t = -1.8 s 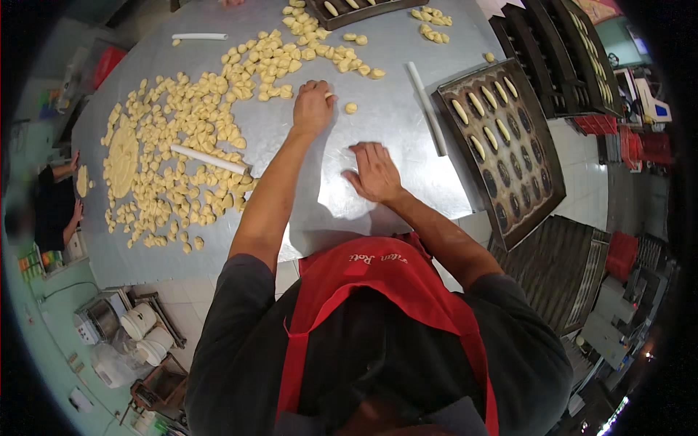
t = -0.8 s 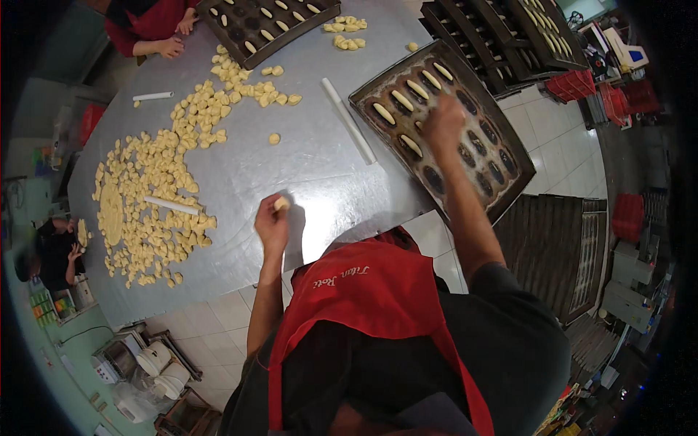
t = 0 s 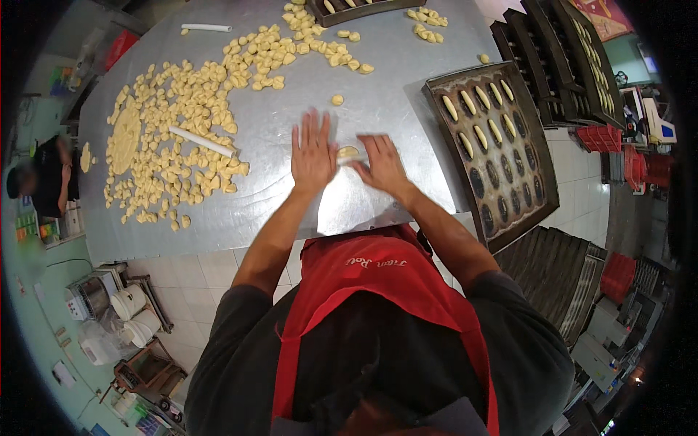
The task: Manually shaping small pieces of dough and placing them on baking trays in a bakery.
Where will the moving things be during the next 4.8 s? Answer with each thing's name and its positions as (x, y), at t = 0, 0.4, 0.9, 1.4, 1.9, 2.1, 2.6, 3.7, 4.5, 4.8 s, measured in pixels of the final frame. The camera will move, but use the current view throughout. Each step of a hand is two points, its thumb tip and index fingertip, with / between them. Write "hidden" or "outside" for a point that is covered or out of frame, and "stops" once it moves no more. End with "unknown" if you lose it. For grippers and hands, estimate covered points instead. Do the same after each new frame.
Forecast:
white rolling pin: (349, 161) (386, 127) (399, 113) stops
small yellow dough piece: (348, 153) (350, 160) (377, 144) (404, 129) (429, 115) (516, 116) stops
small yellow dough piece: hidden hidden (282, 80) (279, 81) (281, 156) (287, 179) (348, 164) (349, 164) (343, 178) (340, 184)
small yellow dough piece: hidden hidden hidden hidden hidden hidden hidden hidden (259, 87) (261, 115)
left hand: (332, 145)/(323, 116) (353, 178)/(347, 154) (328, 178)/(325, 164) (284, 89)/(280, 76) (282, 156)/(278, 154) (287, 175)/(282, 171) (342, 167)/(332, 149) (350, 176)/(340, 152) (263, 94)/(256, 90) (269, 112)/(260, 108)
right hand: (355, 163)/(359, 140) (376, 155)/(374, 139) (334, 156)/(334, 140) (324, 166)/(331, 142) (436, 128)/(441, 119) (510, 115)/(516, 114) (423, 114)/(428, 99) (361, 169)/(351, 151) (320, 167)/(325, 137) (344, 197)/(339, 177)

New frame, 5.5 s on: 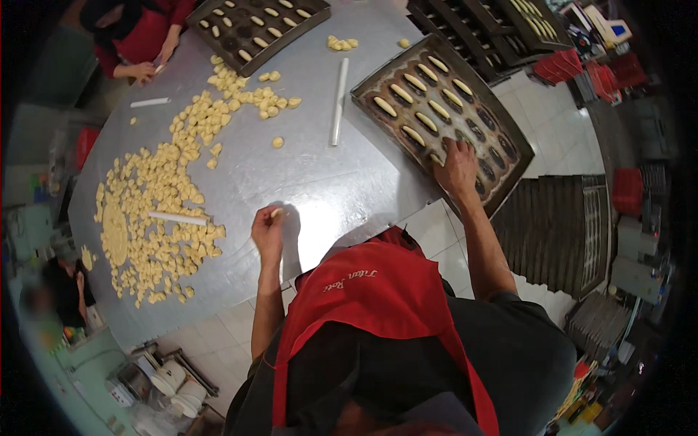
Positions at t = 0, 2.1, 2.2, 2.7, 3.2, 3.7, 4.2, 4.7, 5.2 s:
white rolling pin: (339, 101) (339, 101) (339, 101) (339, 101) (339, 101) (335, 183) (329, 195) (334, 109) (334, 109)
small yellow dough piece: (275, 214) hidden hidden (353, 166) (451, 146) (457, 149) stops
small yellow dough piece: hidden (216, 162) (223, 163) (249, 212) (293, 201) (308, 192) (309, 193) (307, 204) (363, 177)
left hand: (281, 212)/(275, 205) (224, 174)/(214, 168) (227, 166)/(219, 160) (254, 209)/(247, 201) (295, 199)/(289, 189) (310, 205)/(296, 180) (315, 216)/(299, 193) (317, 224)/(312, 206) (220, 158)/(214, 150)
right hand: (431, 160)/(435, 146) (283, 202)/(275, 172) (283, 197)/(276, 174) (371, 174)/(366, 165) (446, 146)/(451, 128) (333, 187)/(327, 173) (335, 195)/(330, 183) (311, 194)/(308, 190) (286, 199)/(276, 169)

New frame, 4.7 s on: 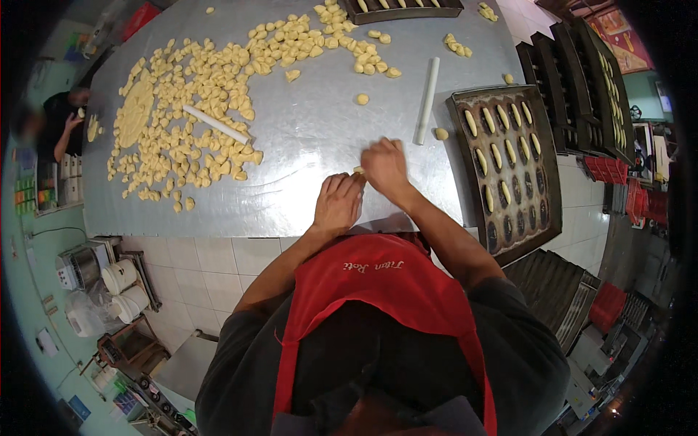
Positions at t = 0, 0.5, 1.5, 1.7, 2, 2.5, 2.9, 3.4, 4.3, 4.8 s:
white rolling pin: (428, 99) (428, 99) (428, 99) (428, 99) (414, 106) (364, 162) (380, 153) (388, 124) stops
small yellow dough piece: (358, 171) (420, 173) (515, 180) (517, 183) stops
small yellow dough piece: (292, 75) (292, 75) (313, 165) (353, 161) (366, 155) (361, 158) (366, 164) (362, 171) (359, 176) (528, 182)
small yellow dough piece: hidden hidden hidden hidden hidden hidden hidden hidden (337, 78) (297, 164)
left hand: (357, 194)/(362, 175) (288, 86)/(285, 75) (316, 164)/(312, 154) (352, 165)/(346, 147) (367, 179)/(367, 158) (348, 146)/(340, 117) (364, 177)/(363, 157) (357, 196)/(360, 176) (346, 81)/(334, 79) (293, 162)/(292, 154)
right hand: (364, 163)/(363, 159) (338, 157)/(345, 124) (517, 186)/(523, 180) (473, 150)/(485, 138) (405, 116)/(414, 108) (371, 159)/(373, 137) (383, 157)/(382, 146) (376, 179)/(370, 170) (362, 189)/(362, 172) (526, 187)/(530, 182)

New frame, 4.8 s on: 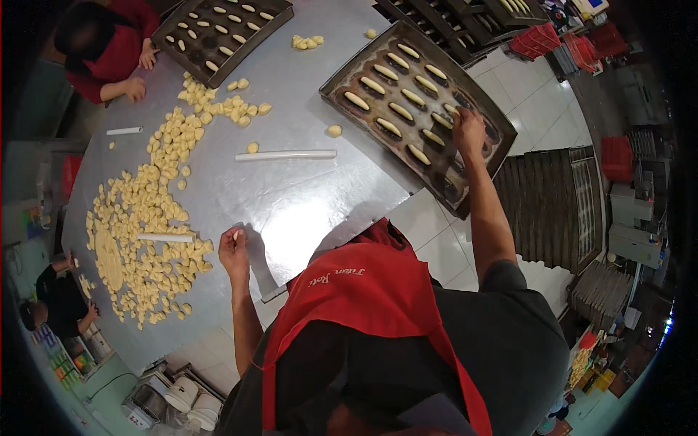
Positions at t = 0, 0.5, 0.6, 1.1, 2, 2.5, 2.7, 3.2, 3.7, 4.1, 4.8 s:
white rolling pin: (286, 155) (285, 155) (287, 152) (294, 196) (292, 146) (292, 146) (292, 146) (292, 146) (299, 180) (283, 206) (250, 178)
small yellow dough piece: (237, 234) (283, 198) (294, 190) (286, 194) hidden hidden hidden (463, 94) stops
small yellow dough piece: (334, 131) (334, 131) (334, 131) (334, 131) (334, 131) (334, 131) (339, 121) (254, 220) (294, 201) (289, 205) (294, 205)
left hand: (239, 231)/(235, 225) (293, 205)/(286, 190) (301, 213)/(294, 195) (275, 194)/(251, 176) (261, 226)/(255, 218) (326, 124)/(322, 113) (337, 121)/(332, 114) (253, 219)/(247, 212) (295, 203)/(283, 194) (281, 200)/(259, 180) (310, 222)/(294, 204)
right hand: (454, 116)/(455, 108) (325, 145)/(320, 130) (302, 163)/(295, 149) (303, 193)/(296, 174) (284, 219)/(269, 195) (287, 220)/(275, 196) (309, 212)/(300, 202) (465, 98)/(466, 90) (317, 172)/(309, 159) (307, 195)/(291, 183) (321, 204)/(299, 199)

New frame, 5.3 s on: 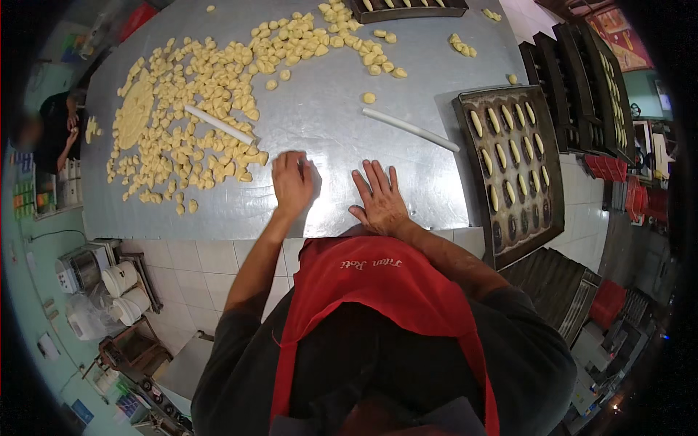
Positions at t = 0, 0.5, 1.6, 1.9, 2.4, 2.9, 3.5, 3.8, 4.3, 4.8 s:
white rolling pin: (412, 129) (412, 129) (418, 165) (380, 159) (424, 149) (425, 141) (425, 141) (425, 141) (425, 141) (418, 167)
small yellow dough piece: (372, 178) (368, 183) (500, 232) stops
small yellow dough piece: hidden (373, 72) (375, 168) (370, 164) (374, 163) (371, 171) (367, 181) (424, 175) (511, 220) (514, 222)
small yellow dough piece: (369, 98) (369, 98) (369, 98) (369, 98) (369, 98) (369, 98) (372, 106) (333, 127) (334, 160) (385, 166)
left hand: (309, 162)/(307, 154) (376, 62)/(366, 64) (367, 183)/(371, 159) (349, 134)/(343, 103) (376, 182)/(374, 157) (352, 181)/(351, 172) (373, 110)/(369, 103) (332, 128)/(327, 125) (330, 159)/(328, 152) (372, 177)/(376, 150)
right hand: (351, 200)/(354, 165) (363, 194)/(369, 173) (396, 174)/(398, 157) (383, 150)/(382, 131) (393, 162)/(392, 147) (359, 152)/(360, 138) (362, 188)/(366, 164) (430, 190)/(434, 179) (511, 220)/(520, 212) (403, 168)/(403, 154)

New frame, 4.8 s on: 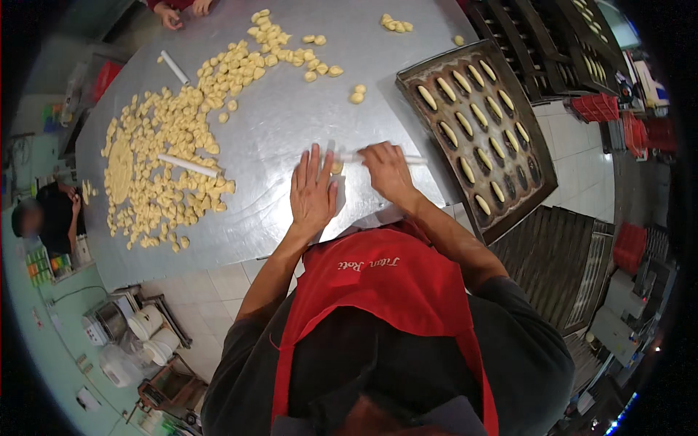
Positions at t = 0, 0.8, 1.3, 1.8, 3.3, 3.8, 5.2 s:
white rolling pin: (374, 158) (373, 124) (373, 124) (373, 124) (335, 154) (348, 114) (348, 114)
small yellow dough piece: (336, 167) (332, 167) (327, 174) (320, 181) (511, 178) stops
small yellow dough piece: (310, 76) (310, 76) (310, 76) (308, 79) (329, 166) (337, 175) (462, 149)
left hand: (333, 180)/(329, 152) (338, 178)/(326, 153) (291, 175)/(287, 164) (314, 83)/(304, 80) (317, 143)/(299, 116) (336, 178)/(327, 155) (270, 175)/(264, 164)
right hand: (363, 163)/(359, 149) (348, 167)/(338, 148) (317, 183)/(314, 155) (320, 184)/(323, 162) (343, 160)/(337, 144) (352, 171)/(340, 156) (464, 164)/(466, 153)

